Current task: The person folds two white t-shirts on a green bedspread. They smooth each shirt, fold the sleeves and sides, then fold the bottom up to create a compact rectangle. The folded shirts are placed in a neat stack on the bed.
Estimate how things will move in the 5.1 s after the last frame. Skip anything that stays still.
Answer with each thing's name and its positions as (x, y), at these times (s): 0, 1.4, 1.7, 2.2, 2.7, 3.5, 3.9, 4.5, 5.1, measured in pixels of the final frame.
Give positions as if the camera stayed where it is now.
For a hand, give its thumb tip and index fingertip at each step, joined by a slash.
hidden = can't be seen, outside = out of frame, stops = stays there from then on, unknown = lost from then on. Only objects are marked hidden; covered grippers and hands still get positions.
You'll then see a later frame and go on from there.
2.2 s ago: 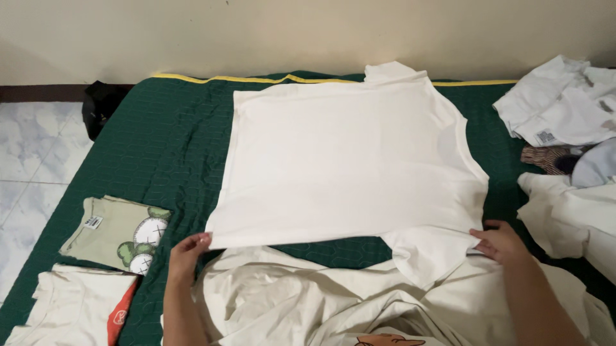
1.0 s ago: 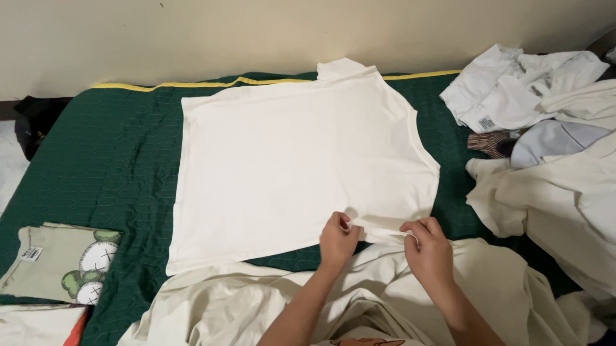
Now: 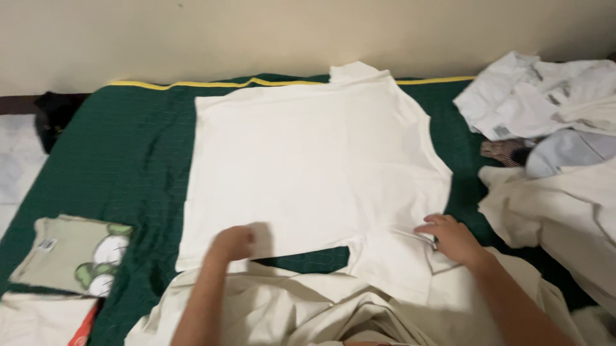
white t-shirt with pink lettering: (318, 169) (327, 186) (329, 174) (327, 172) (328, 177) stops
left hand: (248, 248)/(251, 240) (183, 227)/(181, 224) (198, 197)/(196, 207) (186, 226)/(185, 229) (206, 210)/(198, 203) (226, 195)/(216, 182) (212, 193)/(205, 194) (214, 217)/(195, 204) (205, 238)/(182, 218)
right hand: (439, 244)/(415, 230) (463, 209)/(459, 205) (435, 155)/(436, 157) (457, 188)/(474, 186) (434, 192)/(441, 192) (411, 166)/(418, 155) (396, 168)/(409, 164) (424, 177)/(434, 186) (447, 205)/(456, 203)

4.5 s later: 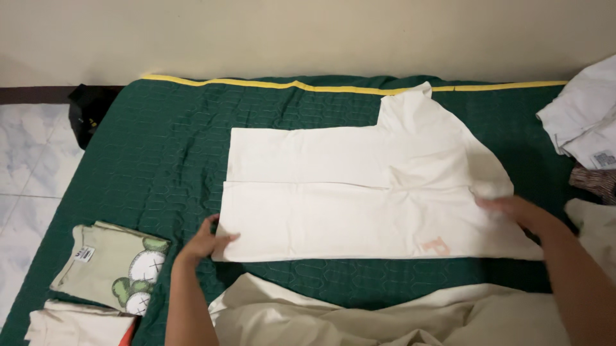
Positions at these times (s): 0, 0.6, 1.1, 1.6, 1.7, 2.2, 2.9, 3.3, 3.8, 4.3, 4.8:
left hand: (237, 236)/(216, 217) (227, 257)/(202, 232) (342, 219)/(328, 201) (240, 225)/(226, 208) (237, 221)/(221, 205) (424, 247)/(420, 216) (458, 214)/(455, 208) (392, 182)/(387, 184) (391, 219)/(388, 213) (398, 213)/(398, 204) (400, 216)/(401, 202)
right hand: (478, 199)/(485, 206) (504, 234)/(513, 229) (349, 225)/(348, 214) (433, 231)/(443, 208) (463, 229)/(477, 209) (505, 218)/(512, 219) (484, 206)/(489, 197) (453, 186)/(452, 182) (476, 220)/(476, 213) (462, 221)/(468, 192) (464, 212)/(464, 199)

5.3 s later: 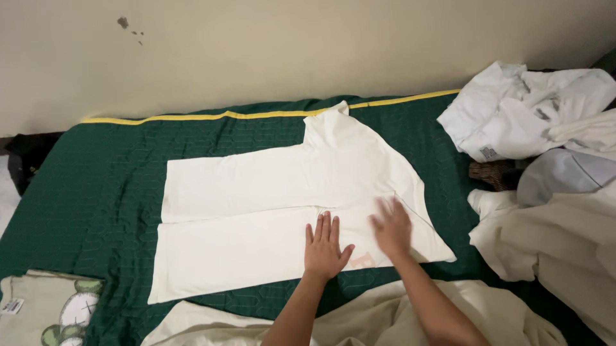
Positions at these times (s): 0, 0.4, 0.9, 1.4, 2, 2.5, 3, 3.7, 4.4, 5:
white t-shirt with pink lettering: (294, 207) (295, 205) (288, 207) (293, 207) (292, 206) (293, 211) (306, 212) (309, 204) (306, 213) (304, 245)
left hand: (351, 246)/(333, 217) (327, 214)/(325, 206) (323, 217)/(325, 203) (323, 222)/(323, 206) (364, 257)/(370, 243) (325, 236)/(315, 211) (237, 197)/(221, 180) (239, 170)/(233, 154) (170, 180)/(167, 180) (150, 279)/(158, 272)
right hand: (370, 217)/(376, 198) (384, 207)/(381, 200) (381, 226)/(378, 218) (394, 210)/(398, 204) (386, 205)/(388, 200) (356, 224)/(365, 204) (317, 202)/(310, 186) (296, 179)/(290, 161) (385, 134)/(398, 127) (420, 239)/(422, 228)

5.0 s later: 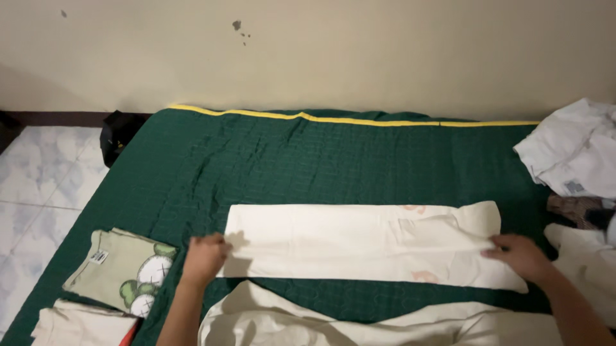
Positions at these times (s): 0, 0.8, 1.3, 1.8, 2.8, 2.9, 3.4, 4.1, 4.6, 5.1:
white t-shirt with pink lettering: (366, 243) (368, 247) (362, 237) (361, 240) (355, 238) (353, 236) (355, 236) (364, 236) (358, 238) (377, 241)
left hand: (223, 252)/(230, 248) (244, 210)/(240, 209) (345, 236)/(344, 207) (246, 215)/(227, 199) (427, 223)/(423, 215) (452, 224)/(440, 215) (399, 210)/(393, 207) (421, 253)/(419, 235) (329, 240)/(313, 217) (237, 245)/(229, 253)
right hand: (484, 254)/(486, 244) (474, 215)/(480, 205) (347, 241)/(343, 223) (383, 231)/(377, 218) (452, 250)/(453, 250) (452, 251)/(454, 250) (453, 247)/(460, 236) (418, 241)/(411, 225) (425, 241)/(431, 221) (336, 240)/(341, 218)

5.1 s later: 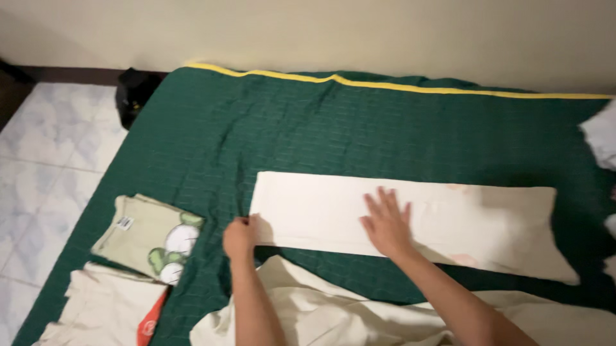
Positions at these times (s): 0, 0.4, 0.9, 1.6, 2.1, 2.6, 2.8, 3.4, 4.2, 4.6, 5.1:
white t-shirt with pink lettering: (404, 221) (415, 227) (436, 223) (433, 218) (434, 228) (440, 222) (472, 225) (487, 219) (495, 222) (494, 220) (495, 226)
left hand: (255, 217)/(247, 224) (273, 216)/(271, 221) (366, 213)/(362, 199) (367, 213)/(353, 188) (359, 207)/(344, 181) (345, 222)/(337, 215) (399, 239)/(395, 224) (484, 260)/(479, 250) (483, 223)/(466, 192) (486, 229)/(458, 185) (471, 230)/(457, 200)
right hand: (361, 218)/(367, 196) (282, 255)/(278, 229) (379, 208)/(377, 194) (370, 201)/(373, 186) (357, 205)/(375, 180) (371, 219)/(373, 202) (387, 206)/(386, 192) (516, 212)/(501, 195) (524, 211)/(536, 194) (476, 217)/(478, 192) (515, 219)/(527, 198)

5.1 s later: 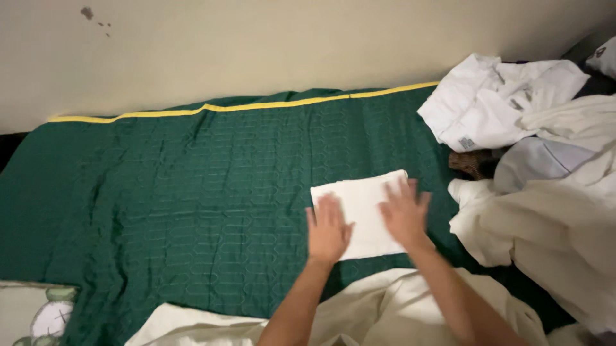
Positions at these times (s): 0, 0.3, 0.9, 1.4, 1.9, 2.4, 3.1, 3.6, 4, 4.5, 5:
white t-shirt with pink lettering: (366, 216) (360, 218) (371, 223) (342, 234) (274, 251) (267, 250) (280, 252) (178, 266) (20, 343) (29, 313) (31, 310)
left hand: (347, 225)/(329, 200) (349, 231)/(322, 204) (349, 223)/(344, 210) (302, 237)/(307, 226) (251, 255)/(236, 244) (270, 263)/(263, 234) (252, 261)/(259, 263) (138, 302)/(162, 270) outside (22, 344)/(39, 323) (26, 336)/(28, 333)
right hand: (381, 206)/(386, 185) (352, 226)/(354, 204) (401, 201)/(392, 205) (352, 215)/(344, 193) (303, 248)/(308, 232) (267, 264)/(259, 239) (298, 247)/(301, 232) (199, 253)/(196, 226) (51, 312)/(45, 286) (85, 282)/(82, 262) (117, 249)/(117, 236)

